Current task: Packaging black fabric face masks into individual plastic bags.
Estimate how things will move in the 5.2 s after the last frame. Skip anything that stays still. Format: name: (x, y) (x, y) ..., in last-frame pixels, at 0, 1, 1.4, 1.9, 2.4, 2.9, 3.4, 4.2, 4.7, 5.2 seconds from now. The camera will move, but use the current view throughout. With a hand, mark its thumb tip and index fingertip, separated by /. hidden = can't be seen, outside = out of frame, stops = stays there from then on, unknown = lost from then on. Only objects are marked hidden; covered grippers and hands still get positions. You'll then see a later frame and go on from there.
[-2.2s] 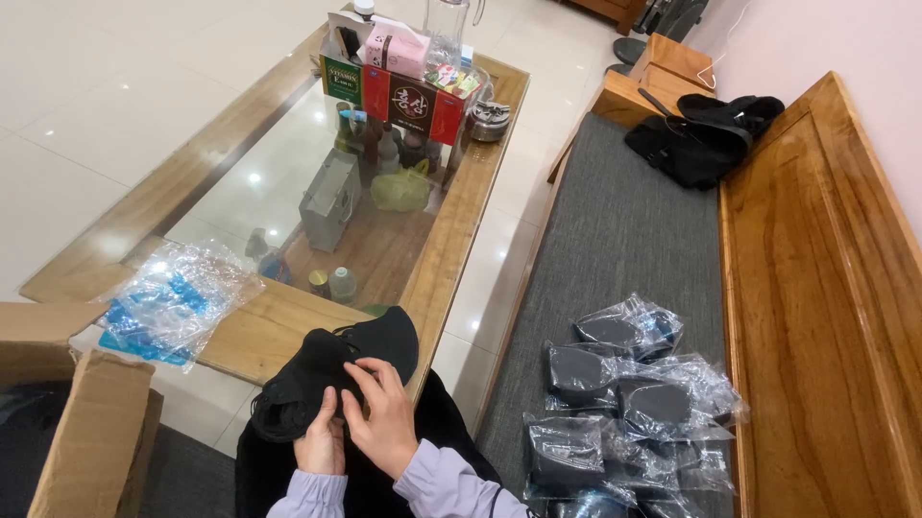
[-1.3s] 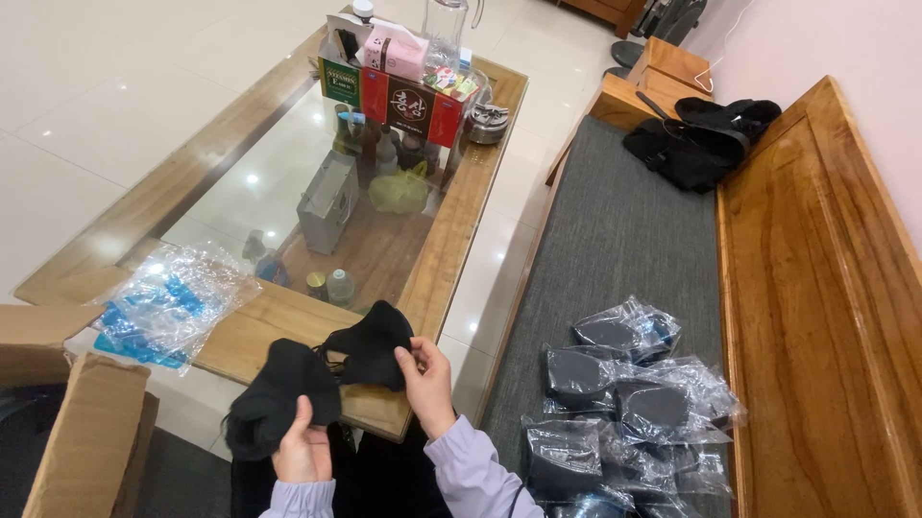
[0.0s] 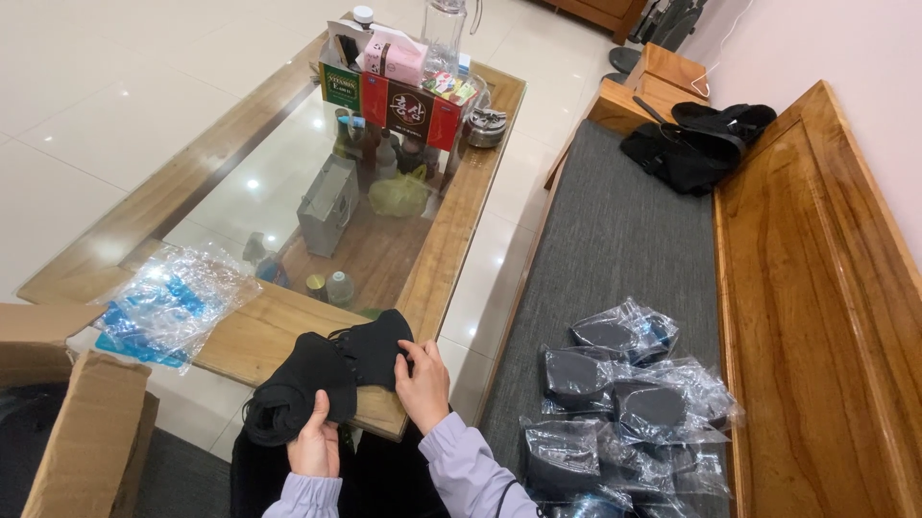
stack of black face masks: (298, 390) (295, 392) (296, 392) (297, 392) (297, 393) (296, 394) (280, 397) (304, 392) stops
black fabric face mask: (310, 377) (313, 373) (314, 374) (317, 373) (317, 372) (320, 369) (343, 360) (380, 343) stops
right hand: (400, 355)/(398, 342) (366, 372)/(364, 350) (349, 387)/(351, 369) (342, 385)/(348, 351) (340, 384)/(348, 351) (340, 385)/(342, 372) (366, 366)/(375, 370) (397, 356)/(409, 327) (394, 354)/(399, 338) (346, 386)/(350, 353)

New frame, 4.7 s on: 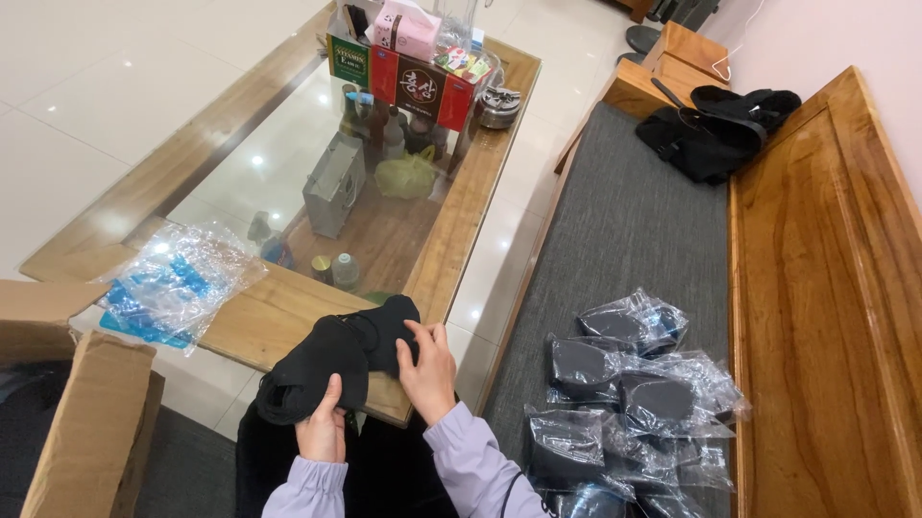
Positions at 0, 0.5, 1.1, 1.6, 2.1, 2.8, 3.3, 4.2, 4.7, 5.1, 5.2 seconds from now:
stack of black face masks: (308, 374) (307, 376) (303, 380) (287, 380) (309, 374) (307, 372) (308, 371) (308, 374) (310, 381) (294, 380) (299, 383)
black fabric face mask: (320, 361) (323, 359) (333, 359) (378, 337) (386, 333) (389, 321) stops
black fabric face mask: hidden hidden hidden (298, 369) (320, 361) stops
left hand: (336, 378)/(316, 366) (339, 379)/(320, 361) (342, 383)/(324, 362) (314, 382)/(305, 378) (335, 379)/(312, 364) (333, 377)/(315, 362) (339, 377)/(318, 357) (344, 382)/(319, 361) (350, 384)/(330, 363) (337, 372)/(314, 355) (337, 373)/(317, 357)
right hand: (401, 340)/(405, 323) (351, 372)/(356, 338) (364, 360)/(367, 361) (405, 339)/(412, 337) (405, 341)/(406, 333) (388, 345)/(386, 332) (354, 366)/(356, 335) (351, 355)/(359, 320) (352, 342)/(349, 329) (345, 374)/(351, 366) (350, 373)/(351, 367)

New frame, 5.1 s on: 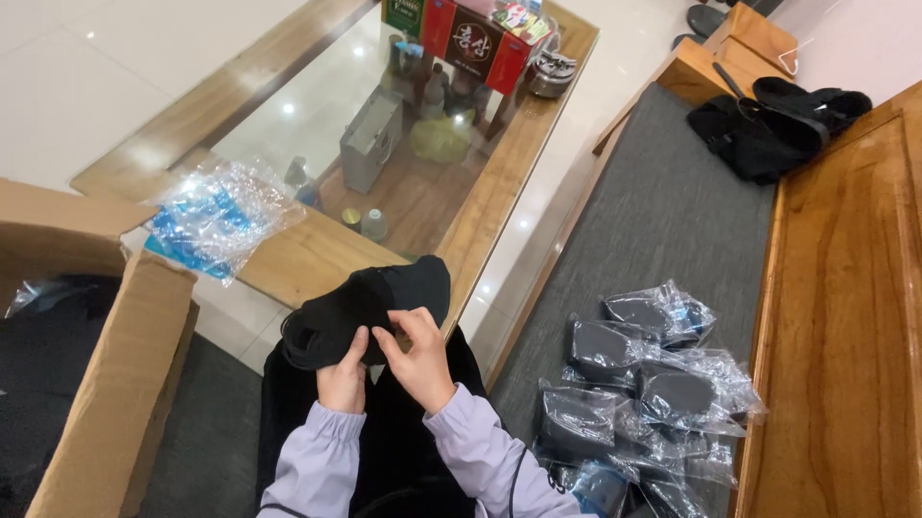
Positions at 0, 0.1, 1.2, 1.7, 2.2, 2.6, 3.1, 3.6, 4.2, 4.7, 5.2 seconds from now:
stack of black face masks: (326, 328) (330, 331) (338, 332) (350, 313) (327, 322) (316, 333) (306, 311) (349, 321) (342, 329) (349, 334) (340, 340)
black fabric face mask: (353, 307) (360, 310) (412, 295) (419, 289) (419, 289) hidden hidden hidden hidden hidden hidden
black fabric face mask: hidden hidden (360, 318) (372, 292) (334, 300) (360, 285) (399, 300) (423, 294) (434, 287) stops
black fabric face mask: hidden hidden hidden hidden hidden hidden (300, 272) (360, 283) (365, 302) (385, 309) (401, 297)
left hand: (368, 326)/(346, 307) (367, 327)/(348, 309) (365, 338)/(357, 323) (375, 319)/(365, 297) (369, 328)/(342, 307) (355, 333)/(336, 314) (330, 321)/(320, 303) (379, 332)/(377, 311) (376, 341)/(354, 320) (387, 342)/(369, 322) (379, 345)/(366, 325)
right hand: (377, 328)/(383, 322) (382, 328)/(383, 322) (422, 302)/(438, 265) (425, 298)/(432, 276) (380, 322)/(385, 293) (412, 309)/(422, 303) (426, 321)/(437, 316) (423, 324)/(431, 306) (427, 319)/(432, 305) (400, 334)/(411, 301) (408, 324)/(411, 327)

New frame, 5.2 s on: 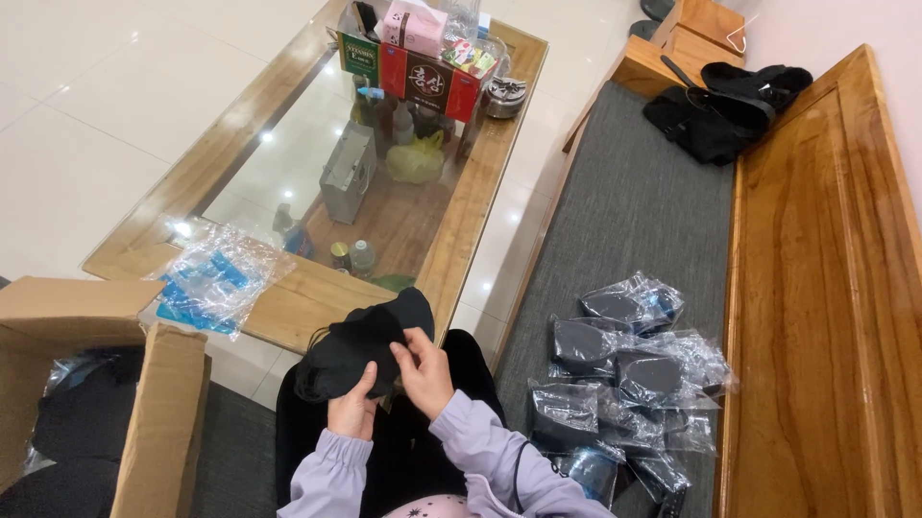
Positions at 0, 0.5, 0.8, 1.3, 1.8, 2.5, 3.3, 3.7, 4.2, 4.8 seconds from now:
stack of black face masks: (339, 366) (305, 365) (324, 360) (338, 354) (342, 354) (346, 354) (344, 358) (329, 359) (307, 361) (321, 360)
black fabric face mask: (367, 338) (398, 325) (400, 323) (414, 307) (414, 307) (414, 307) (414, 307) (414, 307) hidden hidden
black fabric face mask: hidden (314, 355) (335, 350) (348, 343) (355, 342) (360, 341) (364, 340) (370, 341) (392, 330) (395, 329)
left hand: (373, 366)/(360, 349) (332, 364)/(322, 354) (353, 363)/(336, 346) (368, 361)/(355, 343) (375, 362)/(355, 347) (376, 362)/(363, 346) (381, 364)/(363, 347) (364, 362)/(351, 351) (334, 363)/(322, 361) (349, 363)/(332, 354)
right hand: (394, 344)/(397, 347) (415, 337)/(422, 335) (413, 339)/(423, 326) (411, 339)/(413, 325) (388, 345)/(388, 331) (386, 352)/(390, 325) (384, 352)/(392, 350) (392, 343)/(409, 355) (407, 339)/(417, 329) (411, 340)/(420, 311)

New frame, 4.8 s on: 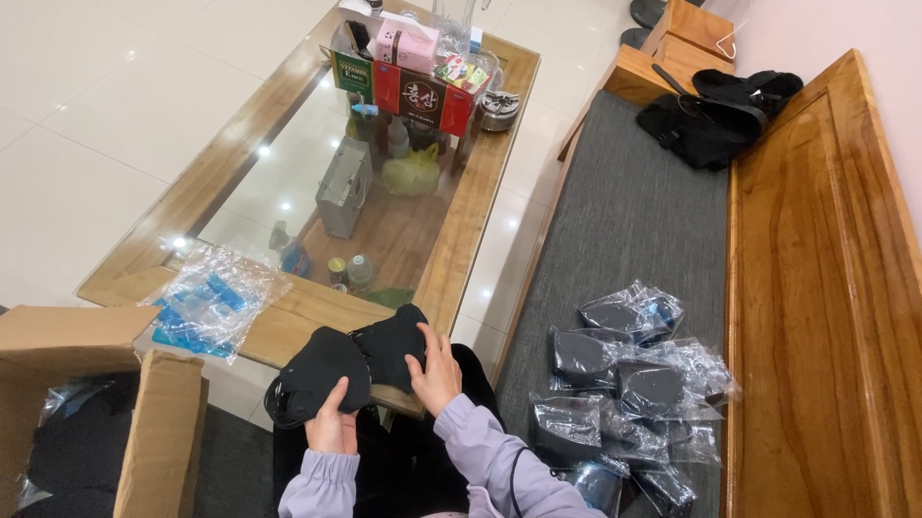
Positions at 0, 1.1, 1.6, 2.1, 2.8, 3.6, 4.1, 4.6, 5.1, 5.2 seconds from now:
stack of black face masks: (318, 377) (333, 374) (332, 377) (293, 385) (319, 382) stops
black fabric face mask: (393, 344) (408, 326) (408, 326) hidden hidden hidden hidden hidden hidden hidden
black fabric face mask: (329, 366) (348, 360) (362, 356) (388, 348) (394, 344) (402, 335) stops
black fabric face mask: hidden hidden hidden (306, 376) (333, 371) (337, 371) (340, 366) (338, 366) (346, 365) (349, 364)
left hand: (347, 380)/(330, 371) (367, 380)/(349, 366) (372, 381)/(352, 362) (316, 383)/(296, 378) (345, 382)/(327, 367) (352, 380)/(336, 362) (358, 379)/(335, 366) (359, 381)/(340, 367) (366, 381)/(347, 367) (368, 381)/(349, 364)
right hand: (409, 355)/(418, 325) (378, 373)/(377, 348) (388, 361)/(392, 360) (410, 347)/(417, 352) (410, 352)/(415, 332) (409, 351)/(413, 332) (378, 365)/(373, 348) (371, 377)/(373, 351) (371, 378)/(372, 373) (376, 373)/(376, 370)

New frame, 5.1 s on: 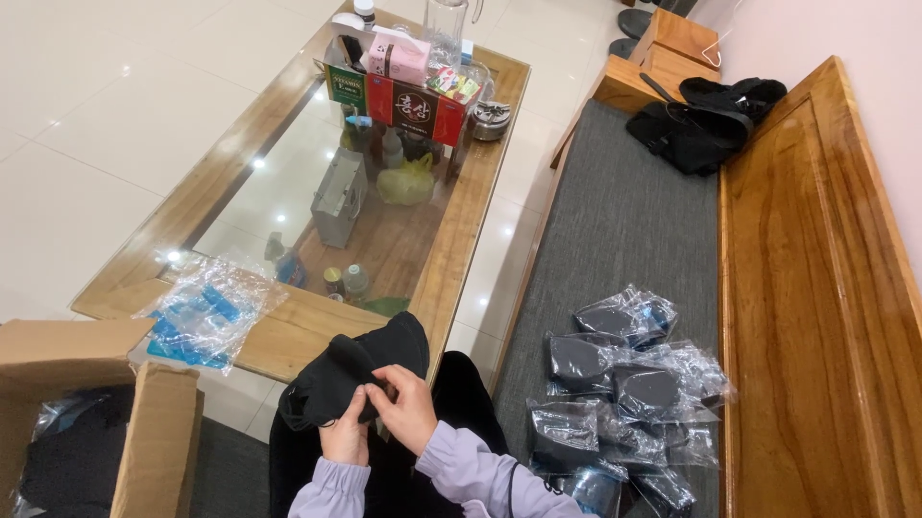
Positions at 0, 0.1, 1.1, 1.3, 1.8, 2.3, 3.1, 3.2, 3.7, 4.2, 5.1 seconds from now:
stack of black face masks: (321, 388) (323, 389) (316, 388) (321, 387) (327, 385) (328, 384) (330, 383) (330, 383) (327, 385) (291, 397) (314, 391)
black fabric face mask: (343, 370) (346, 368) (386, 352) (388, 351) (395, 338) (395, 338) (395, 338) (395, 338) (395, 338) (395, 338) hidden
black fabric face mask: hidden hidden (325, 376) (329, 375) (336, 373) (337, 373) (341, 370) (342, 370) (350, 366) (374, 359) (386, 353)
left hand: (363, 389)/(344, 376) (366, 389)/(346, 373) (346, 388)/(332, 371) (351, 389)/(334, 371) (357, 389)/(347, 373) (359, 389)/(342, 372) (369, 391)/(342, 375) (369, 391)/(343, 374) (371, 391)/(348, 373) (319, 395)/(296, 384) (347, 393)/(324, 376)
right hand: (369, 386)/(369, 381) (373, 381)/(373, 377) (409, 360)/(416, 350) (407, 362)/(415, 338) (406, 362)/(409, 344) (406, 362)/(408, 343) (378, 383)/(380, 357) (378, 382)/(379, 362) (380, 377)/(384, 374) (401, 359)/(406, 357) (405, 365)/(408, 347)

